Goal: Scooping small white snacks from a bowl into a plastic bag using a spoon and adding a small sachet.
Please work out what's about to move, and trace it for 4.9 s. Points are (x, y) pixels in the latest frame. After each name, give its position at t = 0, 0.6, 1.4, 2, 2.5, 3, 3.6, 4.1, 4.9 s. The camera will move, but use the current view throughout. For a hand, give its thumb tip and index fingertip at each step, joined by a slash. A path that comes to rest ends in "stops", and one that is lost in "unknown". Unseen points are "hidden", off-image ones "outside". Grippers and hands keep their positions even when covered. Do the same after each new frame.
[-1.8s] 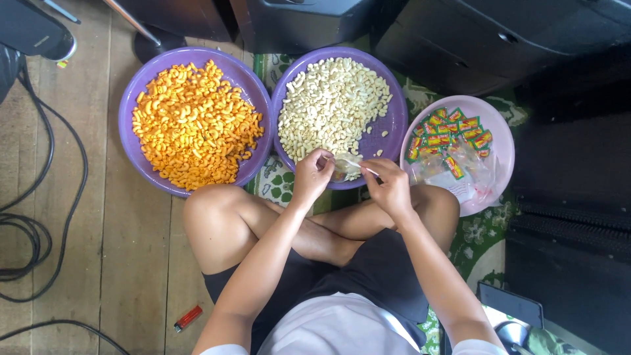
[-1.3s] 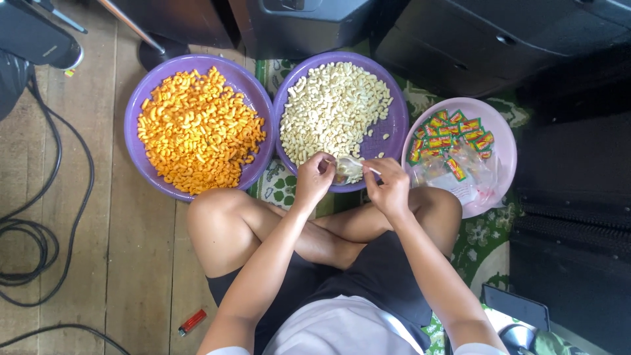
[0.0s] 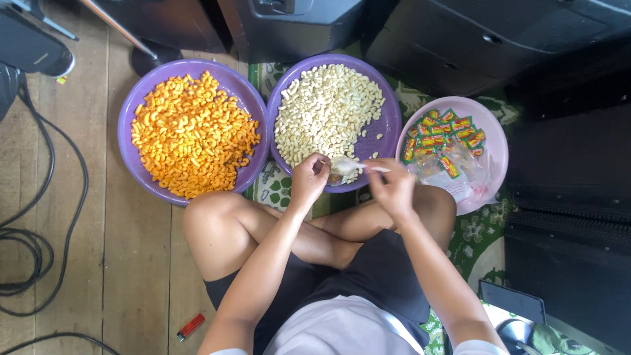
white plastic spoon: (359, 166) (383, 154) (378, 156) (374, 157) (379, 151) (351, 161) (351, 161) (387, 157) (377, 159)
right hand: (369, 167)/(365, 168) (395, 152)/(391, 148) (391, 153)/(389, 151) (389, 155)/(388, 152) (399, 146)/(395, 145) (355, 162)/(353, 161) (362, 160)/(358, 158) (400, 152)/(396, 151) (390, 154)/(387, 152)

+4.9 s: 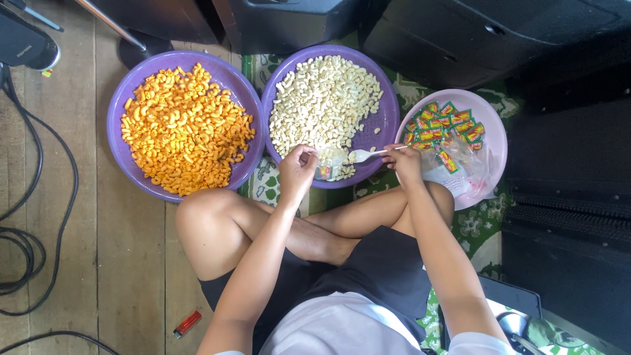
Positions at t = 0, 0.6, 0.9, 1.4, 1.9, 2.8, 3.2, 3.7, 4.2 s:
white plastic spoon: (374, 153) (375, 143) (350, 158) (340, 158) (388, 146) (375, 150) (362, 143) (338, 156) (337, 156)
right hand: (387, 148)/(385, 146) (394, 138)/(389, 137) (351, 158)/(348, 156) (344, 159)/(340, 160) (406, 141)/(400, 140) (391, 146)/(388, 143) (383, 140)/(377, 137) (343, 157)/(340, 155) (343, 158)/(338, 156)

